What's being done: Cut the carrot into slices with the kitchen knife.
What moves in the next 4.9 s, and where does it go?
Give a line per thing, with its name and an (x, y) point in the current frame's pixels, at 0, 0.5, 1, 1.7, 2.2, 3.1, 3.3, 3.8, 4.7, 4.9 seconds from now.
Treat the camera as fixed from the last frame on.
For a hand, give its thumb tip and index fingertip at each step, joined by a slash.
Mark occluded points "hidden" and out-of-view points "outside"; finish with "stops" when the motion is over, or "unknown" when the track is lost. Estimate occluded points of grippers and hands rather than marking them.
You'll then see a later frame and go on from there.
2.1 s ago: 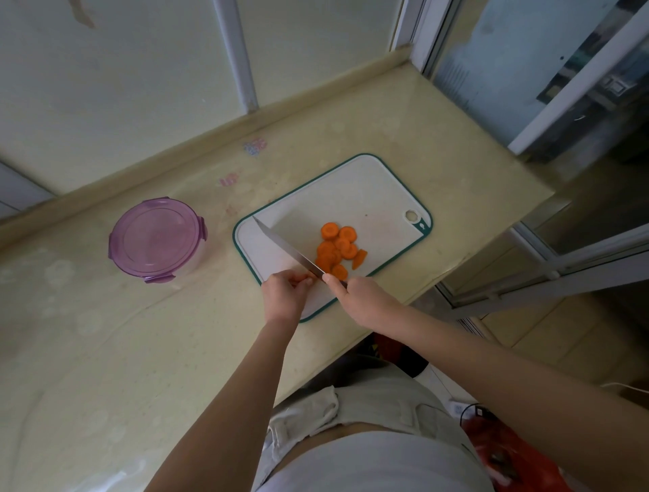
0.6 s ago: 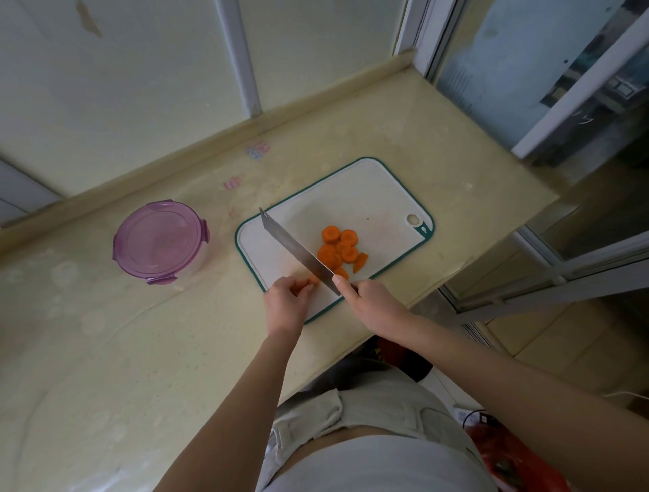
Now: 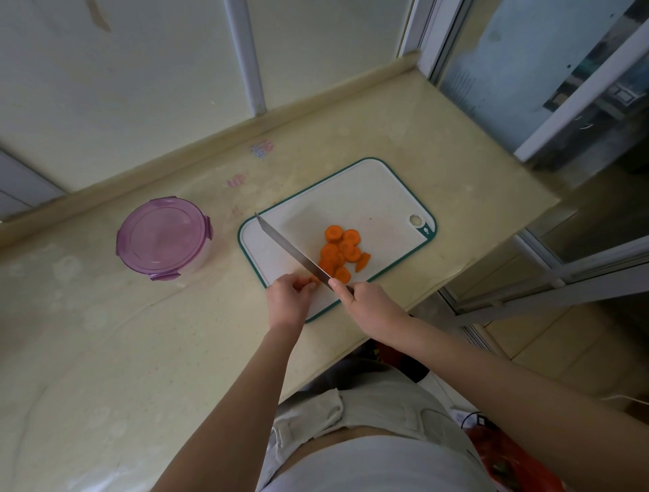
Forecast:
right hand: (329, 280)/(349, 311) (321, 269)/(335, 293) (325, 278)/(346, 307) (334, 276)/(358, 307) (338, 279)/(364, 312) (334, 277)/(360, 309) (332, 274)/(358, 304) (323, 272)/(346, 302) (333, 272)/(353, 308) (330, 276)/(346, 310)

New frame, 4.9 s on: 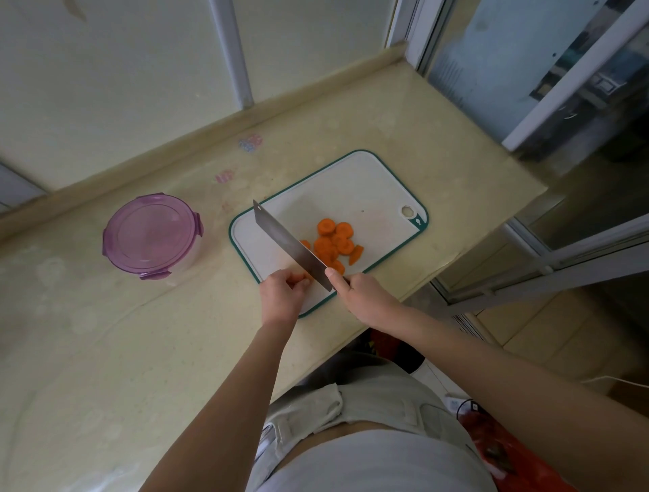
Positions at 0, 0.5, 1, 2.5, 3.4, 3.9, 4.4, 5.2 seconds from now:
kitchen cleaver with brown handle: (303, 257) (295, 256) (291, 253) (299, 256) (282, 253) (291, 238) (291, 253) (282, 255)
right hand: (324, 269)/(341, 303) (316, 269)/(335, 291) (312, 269)/(326, 293) (320, 270)/(342, 302) (303, 266)/(319, 292) (312, 248)/(332, 283) (316, 267)/(335, 297) (304, 267)/(322, 297)

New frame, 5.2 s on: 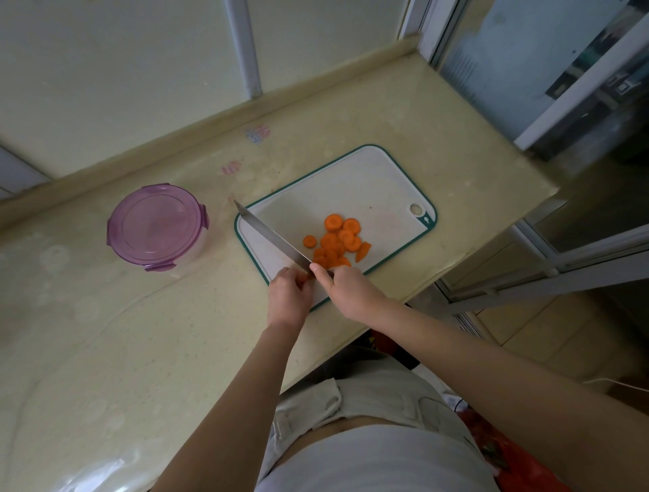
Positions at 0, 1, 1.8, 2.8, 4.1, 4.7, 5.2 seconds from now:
kitchen cleaver with brown handle: (289, 251) (299, 246) (347, 207) (335, 222) (312, 241) (305, 245) (301, 249)
small carrot piece, cut up: (303, 277) (304, 276) (325, 259) (314, 263) (297, 260) (294, 270) (292, 268)
left hand: (305, 277)/(307, 282) (309, 278)/(309, 276) (334, 268)/(329, 235) (314, 267)/(311, 259) (301, 256)/(292, 249) (302, 274)/(296, 268) (275, 260)/(285, 247)
right hand: (311, 263)/(329, 295) (321, 256)/(339, 290) (366, 232)/(374, 270) (354, 244)/(365, 280) (331, 263)/(349, 298) (323, 266)/(342, 300) (321, 270)/(340, 303)

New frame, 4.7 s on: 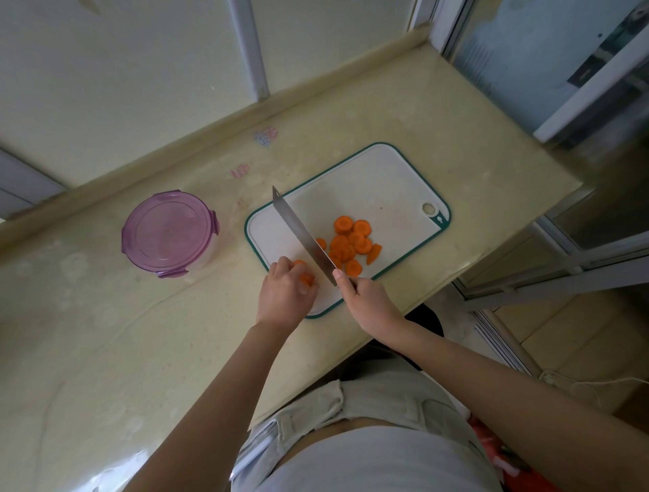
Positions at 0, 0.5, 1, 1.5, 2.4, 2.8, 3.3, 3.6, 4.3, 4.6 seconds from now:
left hand: (312, 278)/(306, 272) (285, 264)/(295, 251) (301, 272)/(298, 261) (301, 275)/(302, 271) (292, 263)/(287, 254) (299, 267)/(295, 261) (299, 265)/(299, 265) stops
right hand: (333, 271)/(352, 305) (330, 275)/(350, 308) (330, 272)/(348, 305) (325, 276)/(341, 313) (323, 271)/(344, 306) (328, 272)/(346, 309) (326, 277)/(340, 314) (321, 280)/(335, 315) (329, 268)/(343, 304) (325, 267)/(340, 305)

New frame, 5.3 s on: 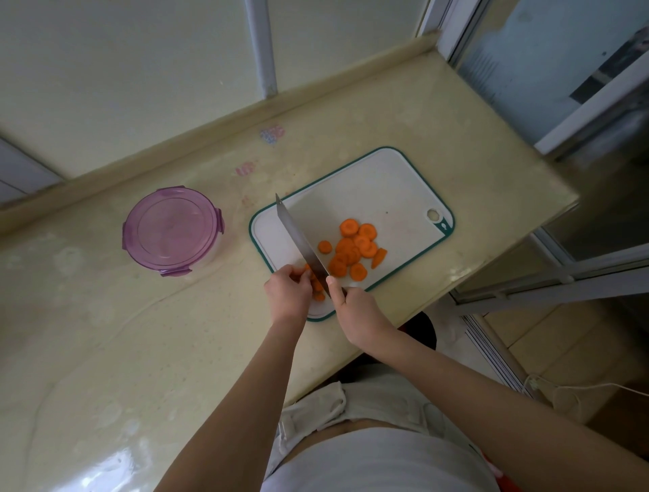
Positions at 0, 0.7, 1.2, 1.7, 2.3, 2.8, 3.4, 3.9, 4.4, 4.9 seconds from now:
right hand: (327, 276)/(341, 315) (333, 272)/(348, 307) (335, 265)/(350, 304) (330, 276)/(347, 313) (321, 277)/(336, 314) (329, 273)/(346, 306) (333, 266)/(349, 304) (329, 274)/(346, 311) (322, 271)/(321, 296) (328, 267)/(344, 302)

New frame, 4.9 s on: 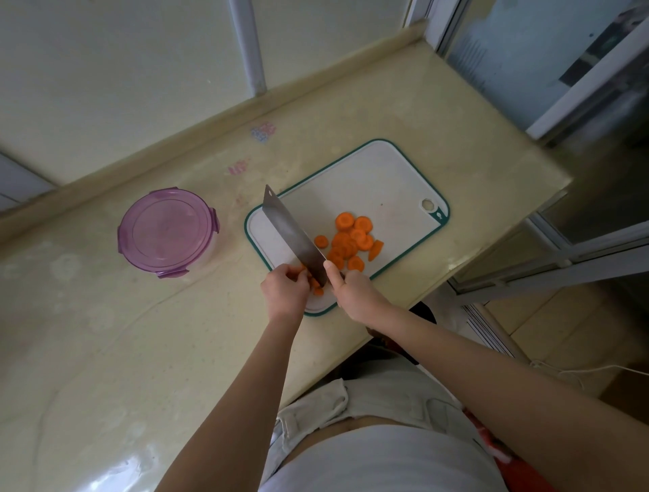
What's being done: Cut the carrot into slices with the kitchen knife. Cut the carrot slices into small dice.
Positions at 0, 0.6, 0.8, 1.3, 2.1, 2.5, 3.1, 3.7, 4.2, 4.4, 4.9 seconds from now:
kitchen cleaver with brown handle: (304, 248) (305, 250) (305, 251) (304, 252) (298, 249) (297, 247) (321, 220) (329, 232) (332, 233) (336, 233) (329, 248)
left hand: (300, 271)/(303, 270) (299, 271)/(301, 271) (298, 272)/(303, 272) (297, 273)/(301, 273) (300, 274)/(305, 275) (299, 275)/(305, 274) (296, 263)/(295, 260) (308, 258)/(303, 254) (306, 243)/(302, 240) (311, 245)/(310, 245) (284, 258)/(287, 254)
right hand: (325, 261)/(342, 295) (327, 265)/(346, 301) (325, 266)/(342, 301) (324, 268)/(341, 305) (314, 263)/(327, 291) (316, 264)/(330, 298) (339, 236)/(351, 275) (348, 250)/(359, 288) (352, 251)/(360, 288) (355, 247)/(357, 288) (352, 265)/(369, 300)

